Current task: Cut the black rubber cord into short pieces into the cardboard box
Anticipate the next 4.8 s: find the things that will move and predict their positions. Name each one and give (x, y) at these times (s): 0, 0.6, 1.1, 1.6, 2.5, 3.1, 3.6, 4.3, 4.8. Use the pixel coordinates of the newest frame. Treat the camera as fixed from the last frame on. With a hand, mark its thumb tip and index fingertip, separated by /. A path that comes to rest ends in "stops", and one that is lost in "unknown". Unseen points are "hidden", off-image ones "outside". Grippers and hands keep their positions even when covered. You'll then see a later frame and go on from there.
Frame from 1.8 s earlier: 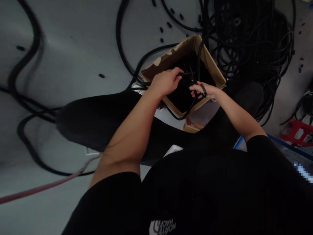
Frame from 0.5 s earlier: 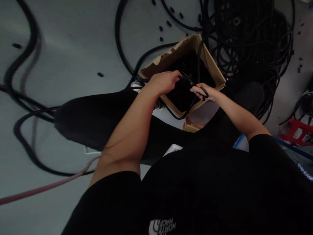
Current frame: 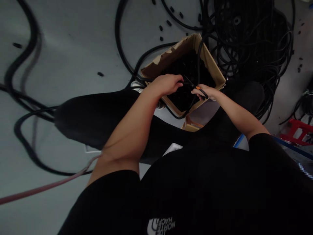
long black rubber cord: (185, 82) (181, 74) (183, 75) (182, 75) (180, 72) (183, 79) (181, 82) (180, 73) (182, 78)
left hand: (181, 84)/(183, 83) (181, 79)/(178, 71) (184, 81)/(181, 72) (182, 80)/(179, 70) (180, 75)/(179, 72) (182, 81)/(181, 78) (178, 85)/(179, 83) (179, 77)/(178, 71) (184, 82)/(182, 75)
right hand: (190, 93)/(195, 92) (188, 92)/(189, 92) (184, 87)/(187, 88) (182, 86)/(188, 88) (183, 87)/(193, 88) (188, 92)/(196, 90) (189, 96)/(198, 94) (192, 94)/(195, 96) (188, 90)/(189, 92)

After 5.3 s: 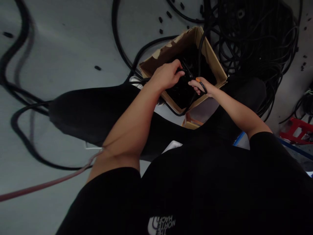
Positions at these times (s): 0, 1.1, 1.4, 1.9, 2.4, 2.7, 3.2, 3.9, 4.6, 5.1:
left hand: (185, 74)/(183, 69) (187, 78)/(184, 71) (187, 80)/(187, 71) (182, 77)/(183, 70) (183, 69)/(178, 67) (184, 75)/(181, 70) (183, 75)/(183, 70) (182, 76)/(185, 70) (183, 79)/(186, 77) (181, 77)/(183, 77)
right hand: (185, 82)/(193, 84) (187, 87)/(190, 87) (184, 85)/(192, 87) (188, 84)/(196, 87) (189, 86)/(196, 88) (186, 88)/(190, 89) (182, 84)/(190, 85) (184, 80)/(195, 82) (186, 86)/(196, 83) (186, 85)/(198, 83)

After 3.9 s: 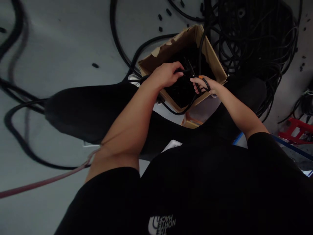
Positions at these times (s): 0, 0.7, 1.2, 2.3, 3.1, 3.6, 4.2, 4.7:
long black rubber cord: (183, 71) (185, 74) (183, 72) (183, 69) (182, 67) (187, 73) (180, 61) (184, 68)
left hand: (182, 75)/(185, 69) (183, 78)/(186, 76) (181, 76)/(182, 76) (185, 74)/(183, 67) (187, 70)/(185, 66) (189, 79)/(189, 69) (188, 62)/(183, 60) (186, 75)/(186, 68)
right hand: (183, 79)/(195, 82) (186, 85)/(196, 83) (186, 85)/(197, 83) (185, 88)/(190, 86) (184, 81)/(194, 82) (185, 72)/(193, 74) (188, 82)/(193, 78) (185, 83)/(192, 79)

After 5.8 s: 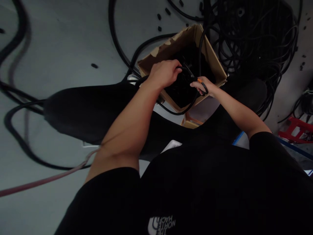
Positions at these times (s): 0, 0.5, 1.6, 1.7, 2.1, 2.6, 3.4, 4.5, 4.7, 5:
scissors with black and orange handles: (196, 78) (197, 80) (193, 77) (193, 77) (196, 78) (201, 69) (198, 76) (197, 76) stops
long black rubber cord: (182, 67) (182, 69) (183, 69) (183, 69) (180, 69) (188, 76) (181, 65) (183, 67) (184, 70) (182, 68)
left hand: (183, 72)/(183, 70) (183, 74)/(182, 71) (184, 74)/(184, 68) (184, 74)/(183, 67) (180, 74)/(179, 65) (190, 80)/(187, 74) (184, 69)/(181, 65) (181, 73)/(184, 68) (184, 74)/(185, 69) (183, 72)/(182, 67)
right hand: (187, 84)/(195, 84) (188, 86)/(198, 83) (181, 80)/(191, 80) (181, 78)/(192, 80) (186, 82)/(196, 83) (185, 68)/(193, 73) (190, 81)/(195, 82) (188, 77)/(191, 78) (188, 79)/(192, 78) (189, 83)/(190, 80)

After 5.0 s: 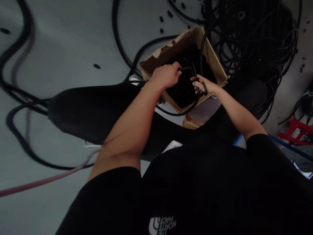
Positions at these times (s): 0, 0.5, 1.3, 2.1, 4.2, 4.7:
scissors with black and orange handles: (198, 78) (196, 79) (199, 81) (191, 94) (193, 89) (192, 93)
long black rubber cord: (183, 69) (187, 73) (191, 78) (183, 85) (183, 80) (183, 81)
left hand: (184, 73)/(183, 68) (184, 77)/(184, 74) (188, 81)/(187, 80) (181, 85)/(181, 87) (181, 83)/(181, 81) (181, 83)/(180, 80)
right hand: (190, 84)/(191, 81) (190, 83)/(188, 81) (193, 88)/(192, 87) (187, 97)/(191, 100) (192, 95)/(192, 96) (192, 100)/(194, 101)

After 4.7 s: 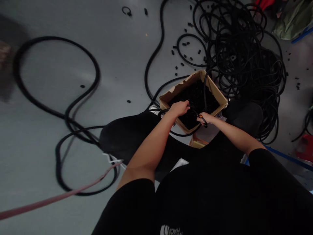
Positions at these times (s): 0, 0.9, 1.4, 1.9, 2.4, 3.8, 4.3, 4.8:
scissors with black and orange handles: (198, 115) (198, 108) (198, 105) (200, 103) (199, 105) (198, 108) (199, 105) (198, 108)
long black rubber cord: (190, 106) (185, 94) (189, 97) (192, 99) (191, 99) (190, 100) (194, 102) (192, 103)
left hand: (188, 108)/(188, 106) (183, 96)/(182, 94) (189, 100)/(189, 98) (191, 102)/(191, 101) (189, 103)/(190, 101) (187, 103)/(187, 102) (191, 105)/(192, 105) (189, 105)/(190, 105)
right hand: (198, 121)/(200, 121) (193, 114)/(191, 107) (193, 111)/(192, 105) (192, 105)/(198, 104) (192, 106)/(200, 106) (193, 110)/(195, 109) (192, 106)/(196, 106) (190, 107)/(198, 109)

